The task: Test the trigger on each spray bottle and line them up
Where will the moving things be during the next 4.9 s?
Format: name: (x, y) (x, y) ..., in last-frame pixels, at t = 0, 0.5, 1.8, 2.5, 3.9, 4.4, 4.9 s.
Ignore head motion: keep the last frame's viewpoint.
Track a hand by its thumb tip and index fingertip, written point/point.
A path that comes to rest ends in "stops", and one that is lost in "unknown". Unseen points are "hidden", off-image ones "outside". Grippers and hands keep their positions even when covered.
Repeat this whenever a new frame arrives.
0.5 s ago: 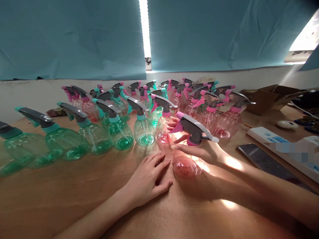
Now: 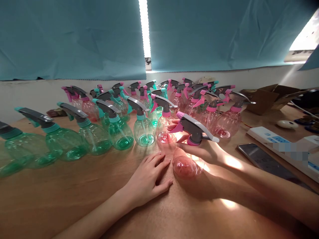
pink spray bottle: hidden hidden (199, 141) (188, 119) (191, 109) stops
pink spray bottle: (209, 115) (209, 115) (209, 115) (209, 115) (213, 116) (210, 150) (203, 167)
left hand: (171, 182)/(172, 162) (171, 182)/(172, 162) (171, 179)/(171, 162) (181, 173)/(181, 158) (198, 172)/(199, 161) (204, 177)/(192, 147) (203, 196)/(194, 153)

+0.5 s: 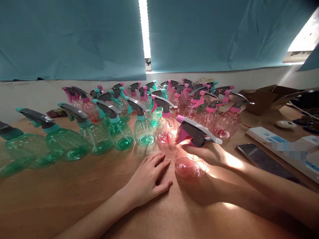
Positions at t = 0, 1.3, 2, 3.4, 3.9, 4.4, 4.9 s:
pink spray bottle: hidden (198, 141) (188, 120) (191, 110) stops
pink spray bottle: (209, 115) (209, 115) (209, 115) (213, 116) (210, 150) (203, 167) (192, 164)
left hand: (171, 182)/(172, 162) (171, 179)/(171, 162) (180, 173)/(180, 159) (198, 172)/(198, 161) (204, 177)/(192, 147) (202, 196)/(194, 153) (168, 188)/(167, 157)

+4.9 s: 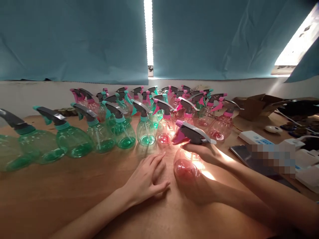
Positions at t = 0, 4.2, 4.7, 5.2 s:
pink spray bottle: (189, 157) (183, 150) stops
left hand: (167, 183)/(167, 155) (170, 177)/(171, 163) stops
right hand: (192, 171)/(187, 147) (176, 147)/(163, 126) (177, 147)/(162, 129) (177, 147)/(163, 135)

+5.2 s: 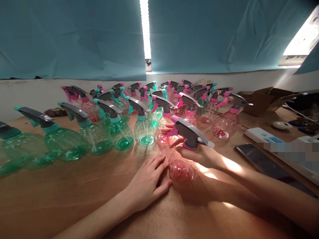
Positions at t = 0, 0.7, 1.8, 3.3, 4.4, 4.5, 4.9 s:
right hand: (178, 149)/(163, 136) (180, 154)/(173, 149) (179, 153)/(164, 129) (182, 156)/(173, 145) (178, 148)/(169, 145) (178, 149)/(168, 145) (179, 149)/(167, 142)

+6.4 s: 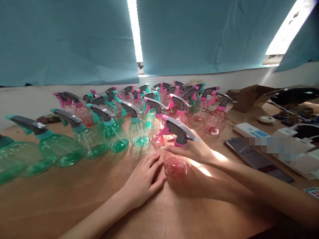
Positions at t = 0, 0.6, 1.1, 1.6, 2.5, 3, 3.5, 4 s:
pink spray bottle: (178, 150) (195, 129) (204, 119) (198, 113) (203, 111) stops
pink spray bottle: (217, 116) (217, 116) (217, 116) (217, 116) (218, 113) (228, 112) (203, 149) (192, 152)
left hand: (165, 176)/(166, 162) (179, 169)/(178, 156) (186, 166)/(185, 155) (186, 165)/(186, 157) (188, 164)/(186, 156) (188, 164)/(187, 156) (186, 174)/(183, 156) (168, 179)/(166, 160)

